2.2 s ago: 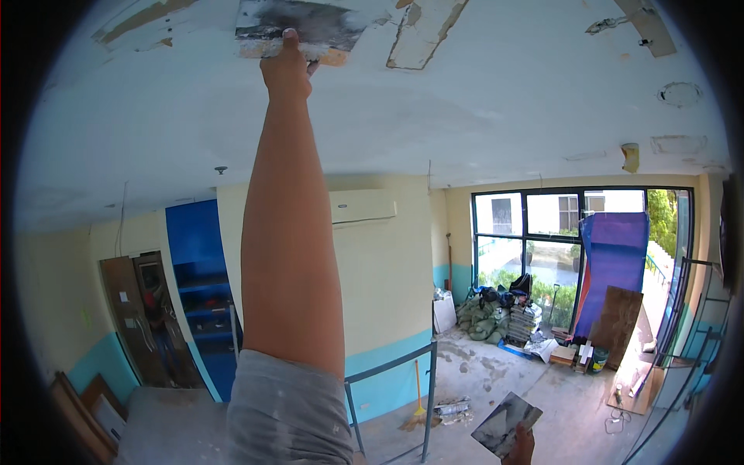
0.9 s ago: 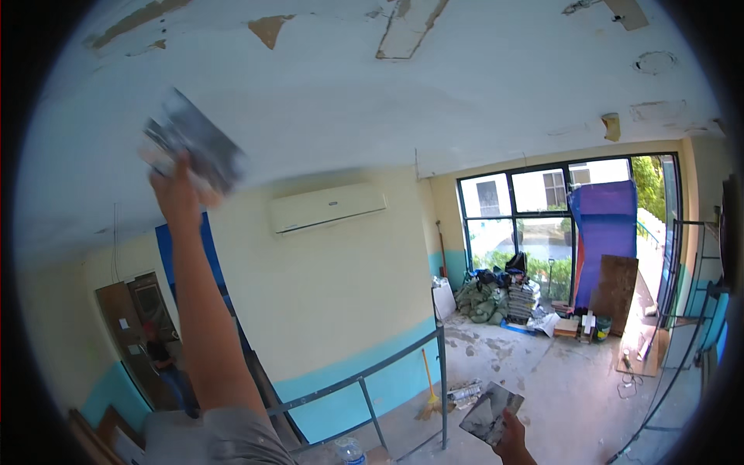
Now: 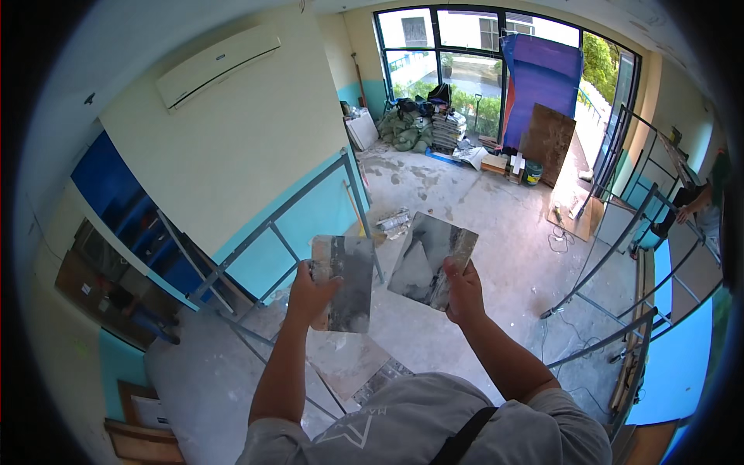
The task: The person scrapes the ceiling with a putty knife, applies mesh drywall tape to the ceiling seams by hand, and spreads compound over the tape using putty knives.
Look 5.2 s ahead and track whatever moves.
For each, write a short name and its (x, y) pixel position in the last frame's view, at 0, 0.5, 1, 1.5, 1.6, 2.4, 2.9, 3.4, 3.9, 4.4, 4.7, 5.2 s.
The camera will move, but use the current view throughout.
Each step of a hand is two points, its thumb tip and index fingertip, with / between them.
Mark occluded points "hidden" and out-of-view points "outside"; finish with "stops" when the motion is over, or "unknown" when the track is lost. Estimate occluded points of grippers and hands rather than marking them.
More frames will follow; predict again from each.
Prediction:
wide metal putty knife: (342, 284) (373, 241) outside hidden hidden hidden hidden hidden hidden hidden hidden hidden
compound-covered putty knife: (432, 260) (435, 245) (455, 231) (479, 225) (484, 224) (472, 224) (457, 220) (440, 213) (443, 209) (466, 225) (466, 224) (429, 214)
left hand: (340, 279)/(318, 265) (365, 251)/(338, 231) outside unknown
right hand: (449, 259)/(443, 250) (445, 253)/(446, 235) (467, 233)/(469, 219) (493, 229)/(496, 217) (496, 228)/(501, 216) (484, 228)/(486, 221) (473, 224)/(473, 218) (454, 215)/(454, 210) (457, 214)/(456, 207) (476, 230)/(480, 225) (478, 230)/(479, 225) (442, 216)/(441, 212)

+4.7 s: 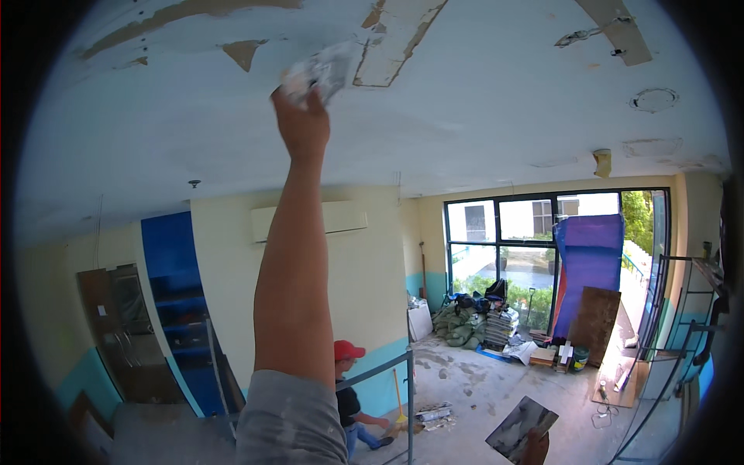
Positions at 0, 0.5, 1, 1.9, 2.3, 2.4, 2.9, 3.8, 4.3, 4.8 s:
wide metal putty knife: (319, 74) (203, 47) (199, 90) (360, 387) outside outside outside (136, 167) (163, 59) (149, 68)
compound-covered putty knife: (521, 429) (491, 423) (478, 419) (459, 442) outside outside (441, 460) (397, 441) (421, 429) (426, 430)
left hand: (312, 87)/(278, 85) (203, 57)/(170, 69) (188, 95)/(182, 97) (349, 365)/(357, 369) outside outside outside (122, 182)/(120, 175) (151, 59)/(160, 64) (130, 75)/(140, 68)
right hand: (530, 434)/(531, 429) (502, 425)/(501, 421) (487, 421)/(488, 416) (477, 434)/(460, 433) outside outside (449, 460)/(446, 453) (410, 438)/(407, 428) (431, 433)/(432, 426) (440, 433)/(440, 424)

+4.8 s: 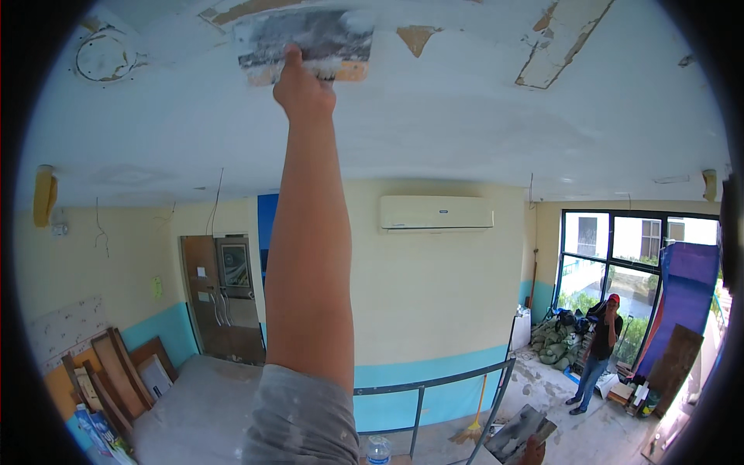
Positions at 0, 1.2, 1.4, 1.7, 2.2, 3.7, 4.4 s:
wide metal putty knife: (306, 46) (349, 35) (306, 36) (242, 56) (252, 43) (212, 62) (459, 102)
compound-covered putty knife: (520, 435) (518, 437) (507, 434) (504, 432) (499, 428) (504, 438) outside
left hand: (286, 50)/(292, 46) (359, 41)/(317, 47) (315, 36)/(275, 48) (242, 54)/(214, 74) (238, 50)/(246, 51) (240, 66)/(224, 65) (475, 108)/(433, 94)
right hand: (532, 439)/(533, 432) (530, 439)/(531, 432) (518, 437)/(520, 430) (516, 435)/(515, 431) (512, 432)/(511, 429) (515, 443)/(514, 436) outside

